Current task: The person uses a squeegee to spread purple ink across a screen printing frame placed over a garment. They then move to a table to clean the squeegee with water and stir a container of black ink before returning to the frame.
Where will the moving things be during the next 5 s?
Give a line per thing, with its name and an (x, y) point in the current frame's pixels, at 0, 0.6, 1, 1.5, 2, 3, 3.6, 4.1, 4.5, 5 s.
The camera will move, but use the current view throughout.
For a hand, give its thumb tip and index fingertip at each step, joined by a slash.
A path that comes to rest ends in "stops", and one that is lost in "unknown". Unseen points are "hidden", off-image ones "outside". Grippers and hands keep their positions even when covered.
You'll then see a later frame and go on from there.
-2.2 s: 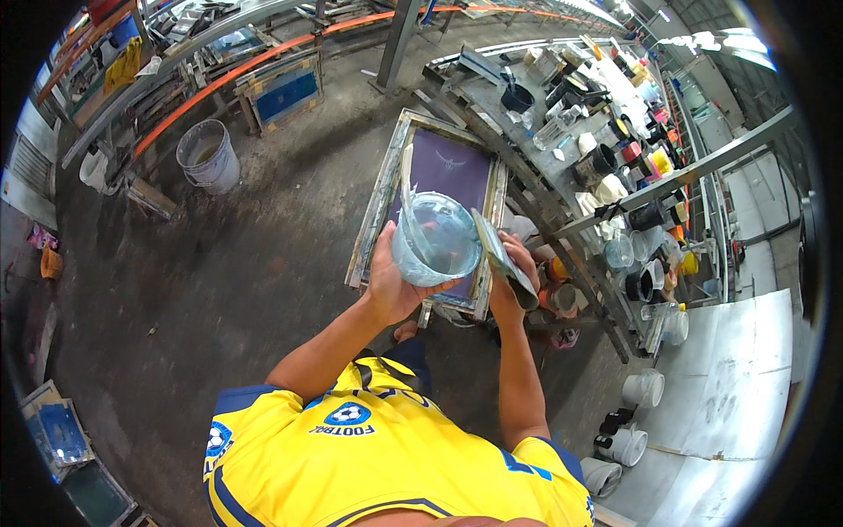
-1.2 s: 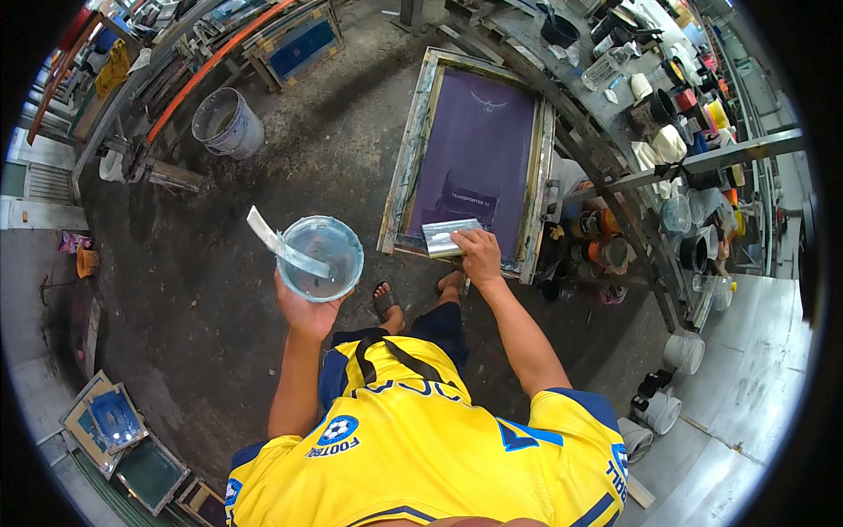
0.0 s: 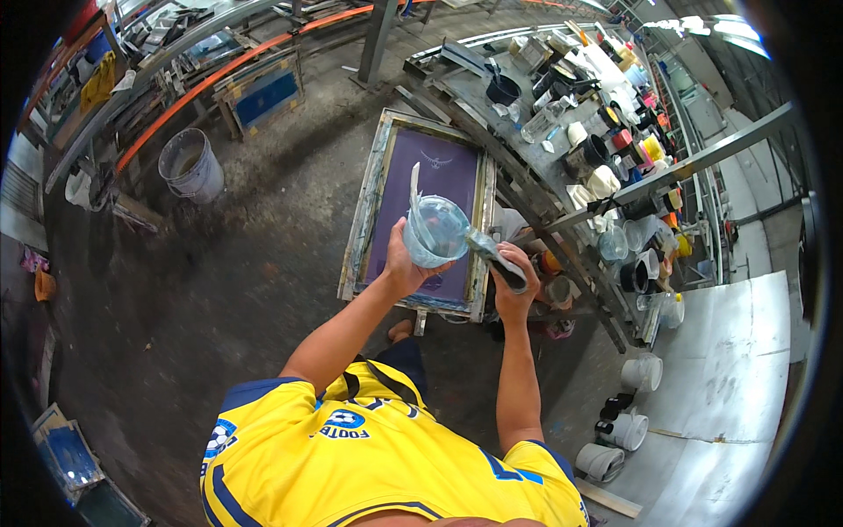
clear bluish plastic tub with spatula: (436, 232) (409, 239) (410, 238) (315, 260) (316, 269) (427, 237) (421, 232) (494, 241) (473, 278) (441, 367)
metal squeegee with yellow blade: (495, 258) (501, 234) (486, 249) (431, 266) (425, 271) (498, 260) (520, 219) (538, 214) (547, 244) (488, 265)
left hand: (403, 218)/(440, 217) (369, 228)/(412, 225) (365, 224)/(413, 222) (279, 251)/(321, 241) (278, 259)/(312, 249) (391, 223)/(431, 228) (381, 223)/(425, 217) (459, 241)/(490, 225) (449, 294)/(468, 263) (428, 393)/(435, 344)
right hand: (491, 263)/(501, 252) (488, 249)/(504, 235) (478, 252)/(487, 243) (447, 273)/(439, 261) (440, 283)/(429, 269) (485, 264)/(498, 253) (510, 234)/(525, 219) (536, 221)/(541, 209) (543, 254)/(544, 237) (501, 257)/(493, 260)

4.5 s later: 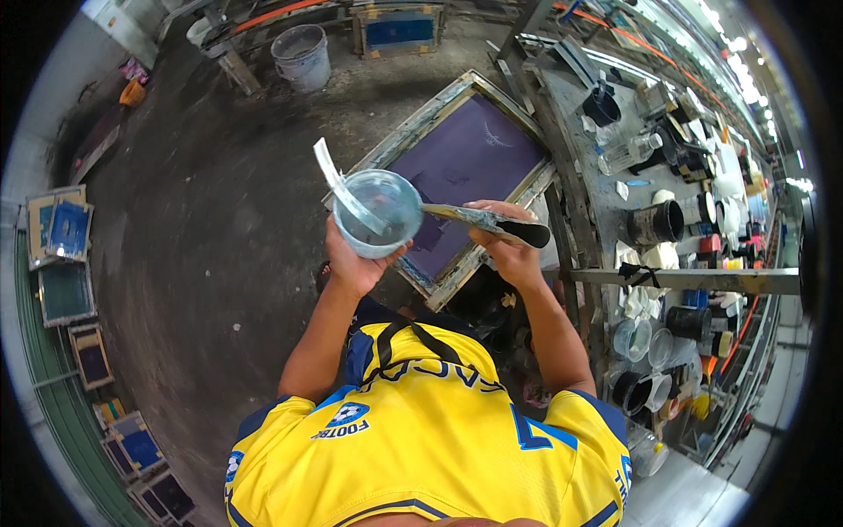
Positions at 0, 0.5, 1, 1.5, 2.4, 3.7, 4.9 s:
clear bluish plastic tub with spatula: (377, 212) (292, 279) (302, 283) (302, 274) (398, 211) (408, 172) (268, 125)
metal squeegee with yellow blade: (487, 223) (447, 244) (443, 234) (438, 243) (514, 181) (408, 167) (367, 202)
left hand: (331, 205)/(385, 196) (256, 292)/(301, 258) (268, 287)/(309, 258) (261, 281)/(306, 250) (335, 196)/(375, 186) (311, 98)/(351, 114) (228, 93)/(272, 96)
right hand: (476, 234)/(485, 208) (468, 246)/(453, 241) (461, 236)/(447, 229) (458, 243)/(444, 234) (498, 200)/(506, 186) (385, 168)/(410, 159) (377, 222)/(375, 201)

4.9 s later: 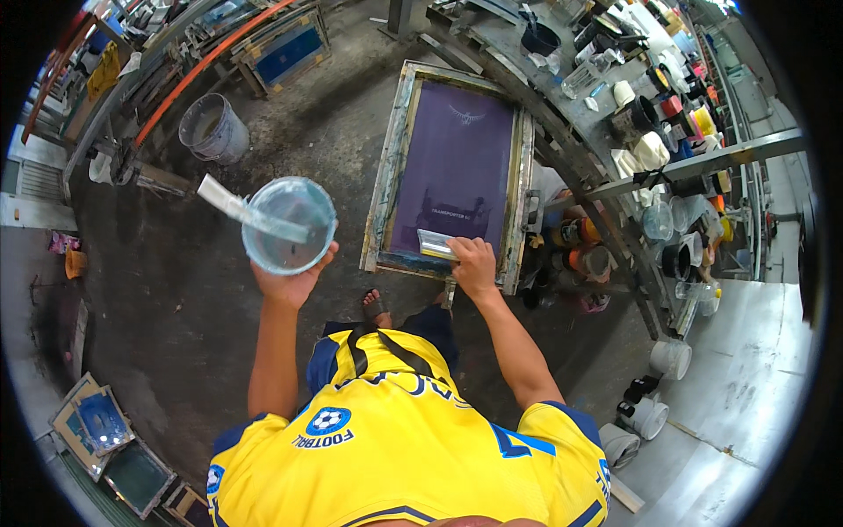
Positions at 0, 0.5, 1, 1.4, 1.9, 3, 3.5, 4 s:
clear bluish plastic tub with spatula: (288, 225) (280, 244) (374, 231) (445, 211) (473, 181) (602, 124) stops
metal squeegee with yellow blade: (440, 245) (427, 225) (482, 211) (531, 239) (572, 207) (523, 218) (515, 215) (514, 220)
black ink cup: (540, 40) (540, 40) (540, 40) (540, 40) (540, 40) (540, 40) (542, 34) (508, 40)
ink-stained white stirring stick: (531, 20) (531, 20) (531, 20) (531, 20) (531, 20) (531, 20) (537, 17) (507, 23)
small white rag: hidden hidden (538, 61) (538, 61) (538, 61) (538, 61) (538, 58) (512, 69)
left hand: (248, 228)/(303, 203) (247, 236)/(306, 215) (327, 211)/(369, 203) (404, 179)/(449, 192) (470, 132)/(507, 149) (565, 72)/(554, 66) (560, 49)/(534, 29) (529, 59)/(517, 36)
right hand: (458, 257)/(448, 241) (443, 241)/(435, 221) (474, 227)/(483, 215) (517, 243)/(534, 233) (569, 220)/(578, 210) (539, 211)/(545, 206) (535, 199)/(540, 194) (528, 212)/(543, 203)

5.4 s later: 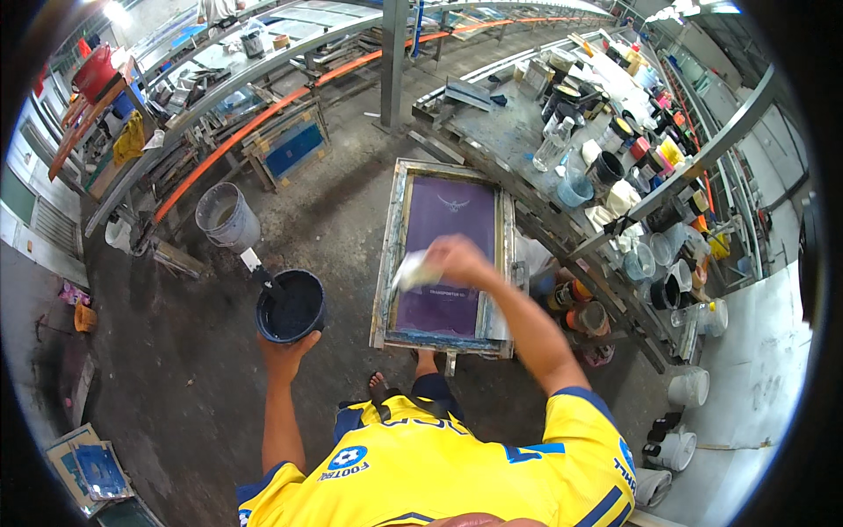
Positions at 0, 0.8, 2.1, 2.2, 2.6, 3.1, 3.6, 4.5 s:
black ink cup: (290, 306) (400, 307) (412, 319) (414, 320) (424, 312) (428, 312) (418, 318) (404, 307)
ink-stained white stirring stick: (261, 273) (383, 271) (389, 341) (396, 341) (376, 340) (431, 299) (424, 298) hidden
small white rag: (416, 270) (502, 96) stops
left hand: (321, 332)/(286, 301) (404, 334)/(371, 285) (410, 352)/(389, 302) (410, 352)/(389, 303) (414, 337)/(398, 296) (426, 348)/(399, 291) (425, 352)/(397, 294) (406, 349)/(379, 294)
right hand: (429, 256)/(432, 244) (369, 261)/(385, 253) (396, 349)/(388, 339) (401, 343)/(394, 335) (386, 369)/(372, 357) (433, 296)/(436, 287) (407, 327)/(384, 313) (406, 349)/(380, 353)

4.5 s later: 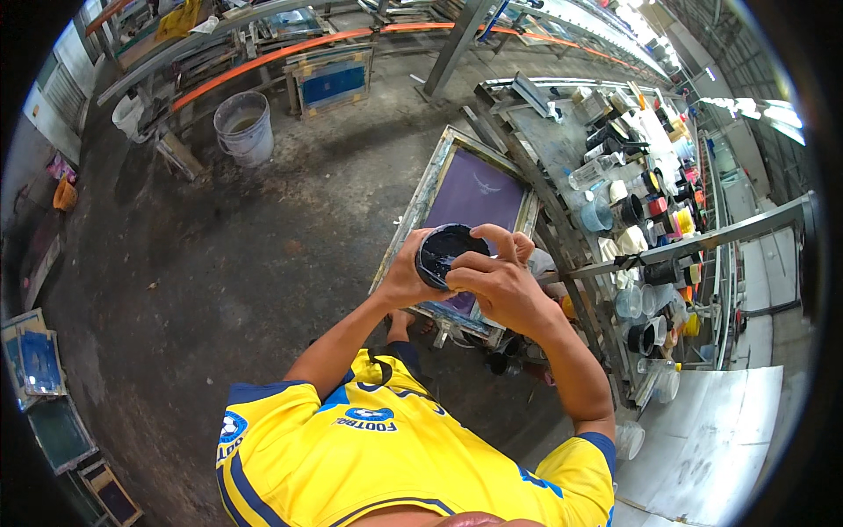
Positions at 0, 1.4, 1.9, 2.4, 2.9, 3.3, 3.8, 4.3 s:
black ink cup: (449, 257) (447, 249) (466, 238) (483, 169) (496, 121) (524, 112) (538, 127) (535, 123)
ink-stained white stirring stick: hidden hidden (519, 226) (524, 166) (525, 119) (546, 104) (551, 115) (551, 115)
left hand: (455, 295)/(444, 232) (450, 293)/(438, 229) (472, 277)/(455, 215) (482, 183)/(477, 140) (492, 102)/(496, 92) (522, 88)/(528, 79) (527, 91)/(540, 84) (544, 87)/(536, 84)
right hand: (471, 291)/(451, 286) (450, 297)/(434, 294) (466, 267)/(455, 249) (474, 173)/(471, 164) (489, 81)/(485, 73) (524, 70)/(523, 66) (540, 76)/(540, 73) (543, 85)/(553, 89)

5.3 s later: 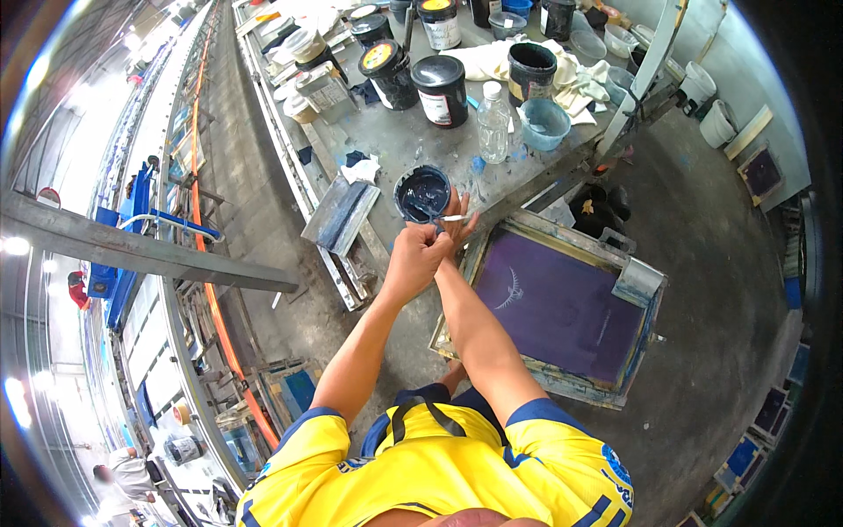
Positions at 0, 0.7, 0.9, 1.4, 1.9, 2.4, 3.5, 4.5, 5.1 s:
black ink cup: (423, 195) (423, 195) (423, 195) (423, 195) (423, 195) (423, 195) (422, 195) (568, 394) (603, 471)
ink-stained white stirring stick: (447, 217) (415, 210) (408, 206) (385, 210) (383, 211) (380, 211) (379, 184) (616, 467) outside
thin dark strip of dried ink: hidden hidden (378, 211) (338, 236) (316, 261) (280, 330) hidden hidden hidden
left hand: (442, 236)/(434, 253) (381, 197)/(372, 194) (367, 223)/(363, 216) (322, 250)/(324, 247) (303, 283)/(302, 279) (270, 341)/(268, 338) (402, 214)/(366, 185) (593, 448)/(564, 427) (621, 519)/(600, 521)
right hand: (419, 215)/(447, 187) (419, 216)/(425, 210) (417, 207)/(420, 201) (390, 197)/(391, 201) (375, 204)/(378, 206) (376, 205)/(382, 197) (391, 180)/(388, 172) (627, 454)/(626, 453) outside

